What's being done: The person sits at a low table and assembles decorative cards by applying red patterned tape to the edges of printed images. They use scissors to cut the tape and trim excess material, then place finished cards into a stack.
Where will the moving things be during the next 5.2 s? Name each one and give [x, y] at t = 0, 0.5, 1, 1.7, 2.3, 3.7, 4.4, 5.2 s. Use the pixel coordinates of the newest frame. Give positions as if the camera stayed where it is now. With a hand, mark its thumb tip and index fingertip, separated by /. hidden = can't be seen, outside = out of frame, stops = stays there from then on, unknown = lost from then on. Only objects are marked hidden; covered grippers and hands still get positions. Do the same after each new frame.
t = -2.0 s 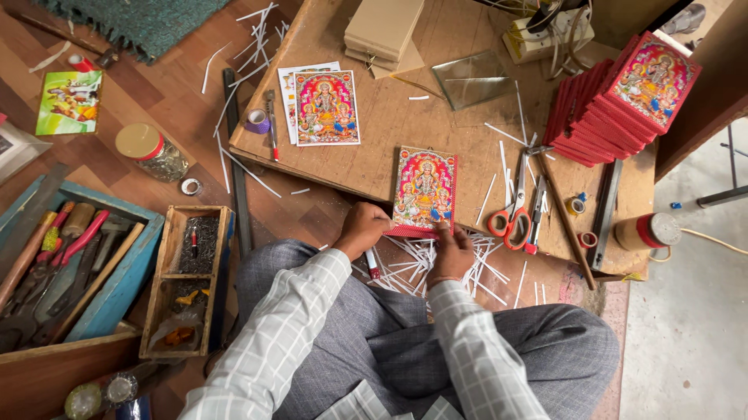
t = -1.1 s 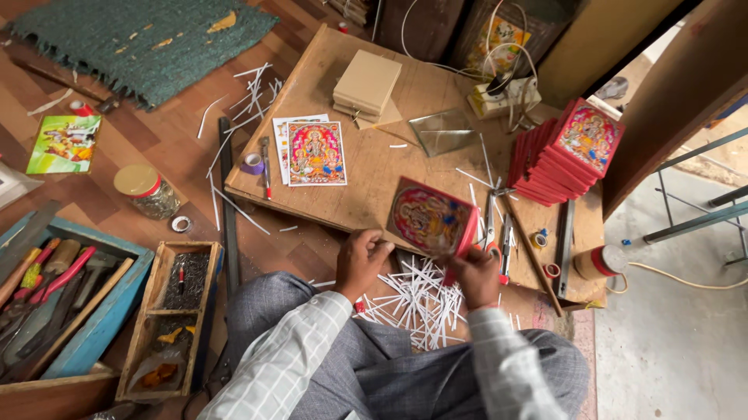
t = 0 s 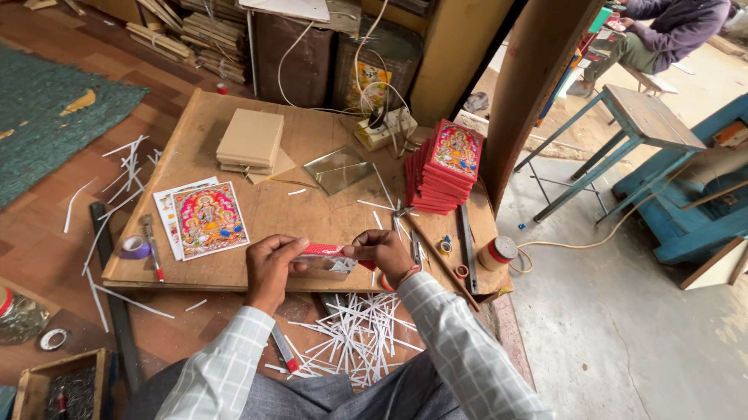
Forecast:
deity picture card with red taped edges: [324, 260] [325, 259] [314, 261] [324, 260] [324, 257] [330, 270] [332, 270] [330, 276]
red patterned tape roll: [385, 281] hidden hidden hidden hidden [357, 314] hidden hidden
left hand: [302, 240]/[303, 245] [306, 236]/[304, 245] [307, 236]/[308, 239] [310, 248]/[310, 242] [312, 248]/[304, 242] [356, 347]/[357, 327] [288, 299]/[270, 303] [293, 303]/[288, 294]
right hand: [347, 250]/[351, 252] [353, 249]/[365, 231] [336, 256]/[322, 244] [346, 254]/[348, 248] [356, 254]/[351, 250] [361, 288]/[359, 291] [364, 291]/[363, 293] [367, 309]/[369, 293]

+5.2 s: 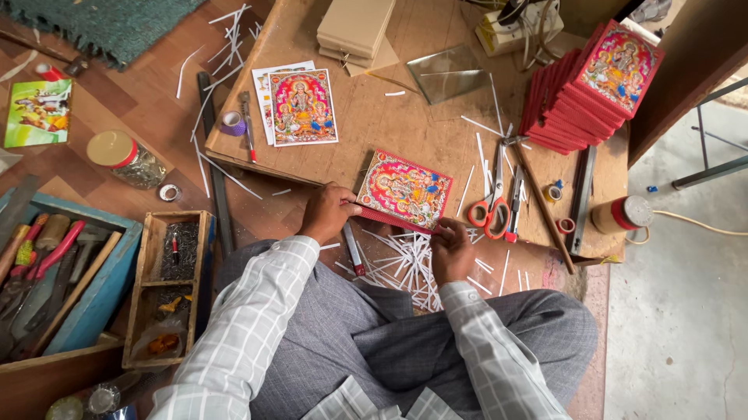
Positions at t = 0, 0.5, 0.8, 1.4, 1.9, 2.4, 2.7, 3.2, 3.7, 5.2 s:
deity picture card with red taped edges: [404, 191] [406, 187] [406, 188] [407, 188] [405, 188] [403, 192] [407, 193] [414, 197] [399, 169] [418, 175]
red patterned tape roll: hidden hidden hidden hidden hidden hidden hidden [361, 233] [471, 217] hidden
right hand: [436, 236]/[442, 219] [439, 228]/[443, 221] [440, 227]/[444, 222] [439, 226]/[444, 222] [439, 225]/[443, 220] [438, 216]/[447, 215] [383, 212]/[394, 214] [388, 216]/[389, 215] [436, 181]/[436, 169] [423, 187]/[424, 167]

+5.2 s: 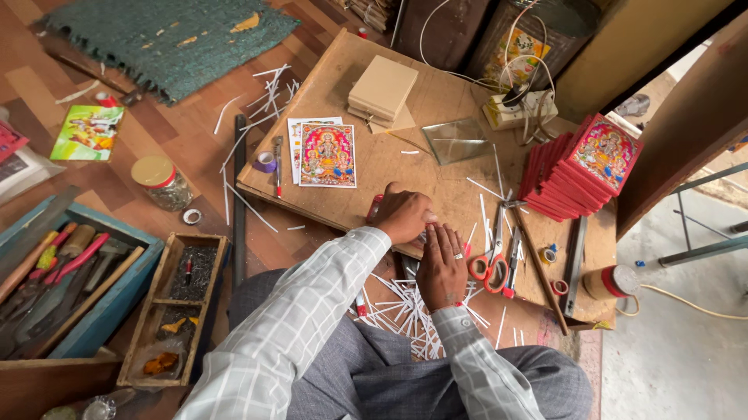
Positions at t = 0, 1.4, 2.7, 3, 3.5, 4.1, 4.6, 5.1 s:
deity picture card with red taped edges: [425, 231] [427, 229] [409, 233] stops
left hand: [434, 212]/[427, 213] [423, 215]/[426, 215] [394, 249]/[395, 252] [389, 237]/[386, 240] [416, 314]/[410, 298] [376, 271]/[363, 270] [376, 266]/[368, 256] [380, 266]/[375, 261]
right hand: [430, 243]/[432, 224] [432, 227]/[432, 219] [428, 265]/[426, 265] [435, 256]/[431, 261] [424, 262]/[422, 262] [421, 260]/[420, 264] [435, 271]/[432, 266] [426, 278]/[431, 272]

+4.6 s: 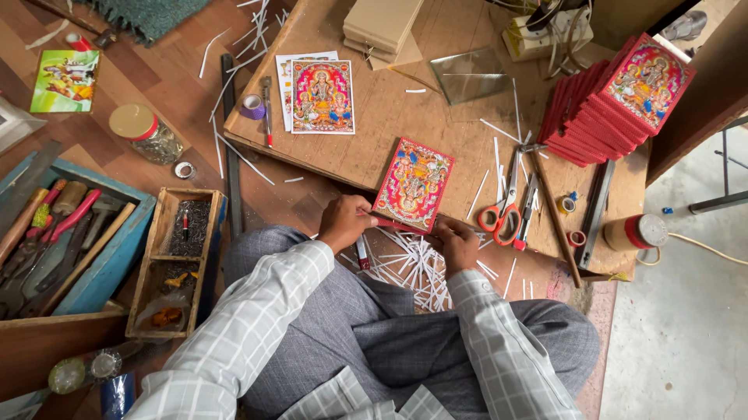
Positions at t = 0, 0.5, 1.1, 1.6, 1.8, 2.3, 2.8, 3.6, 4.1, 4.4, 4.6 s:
deity picture card with red taped edges: [414, 184] [414, 185] [413, 185] [414, 185] [413, 186] [412, 187] [416, 178] [421, 171] stops
orange-handled scissors: [504, 209] [504, 209] [504, 209] [504, 209] [504, 209] [504, 209] [504, 209] [483, 214] [375, 286] [375, 264] [376, 265]
left hand: [376, 221]/[368, 210] [380, 220]/[375, 215] [381, 214]/[374, 218] [381, 215]/[373, 218] [381, 214]/[373, 218] [384, 219]/[381, 223] [396, 213]/[395, 215] [400, 202]/[399, 206] [395, 203]/[393, 211] stops
right hand: [441, 225]/[437, 220] [431, 233]/[436, 226] [432, 229]/[435, 226] [432, 230]/[434, 228] [432, 230]/[436, 226] [433, 218]/[444, 218] [428, 222]/[430, 226] [494, 208]/[483, 212] [403, 288]/[385, 292] [401, 267]/[388, 270] [399, 271]/[390, 270]

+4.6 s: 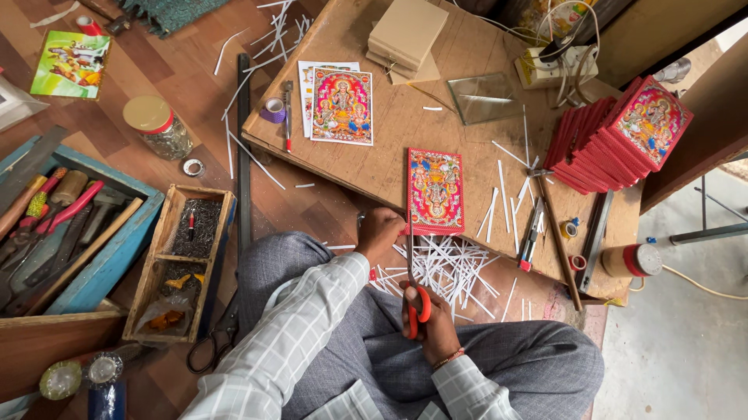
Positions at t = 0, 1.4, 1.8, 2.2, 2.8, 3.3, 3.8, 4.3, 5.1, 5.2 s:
deity picture card with red taped edges: [435, 191] [434, 190] [434, 188] [436, 190] [476, 169] [454, 185] [453, 193] [452, 195] [462, 192] [461, 189]
orange-handled scissors: [414, 288] [507, 231] stops
left hand: [405, 219]/[406, 225] [383, 170]/[374, 151] [387, 174]/[382, 166] [388, 169]/[386, 163] [431, 182]/[420, 154] [441, 172]/[434, 166] [444, 168]/[442, 173] [441, 172]/[441, 173] [439, 164]/[437, 175] [441, 163]/[438, 174]
right hand: [412, 289]/[400, 287] [456, 229]/[463, 221] [407, 219]/[417, 216] [417, 208]/[414, 209] [499, 196]/[510, 193] [488, 189]/[485, 184] [493, 189]/[488, 186] [490, 192]/[486, 189] [456, 196]/[453, 175] [466, 198]/[460, 179]

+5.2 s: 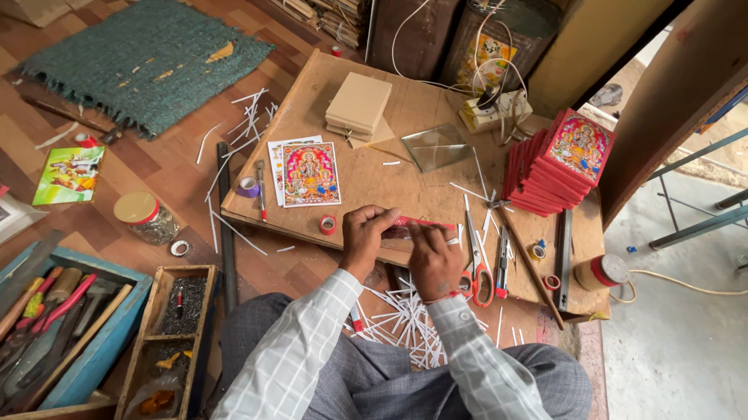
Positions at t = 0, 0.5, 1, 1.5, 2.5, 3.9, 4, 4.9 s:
utility knife with red end: [503, 262] [503, 262] [497, 249] [495, 238] [436, 256] [425, 254] [423, 257] [418, 254]
right hand: [421, 239]/[411, 222] [462, 236]/[463, 226] [494, 266]/[505, 270] [488, 269]/[505, 239] [436, 286]/[443, 256] [422, 286]/[437, 250] [419, 288]/[434, 252] [411, 283]/[427, 246]

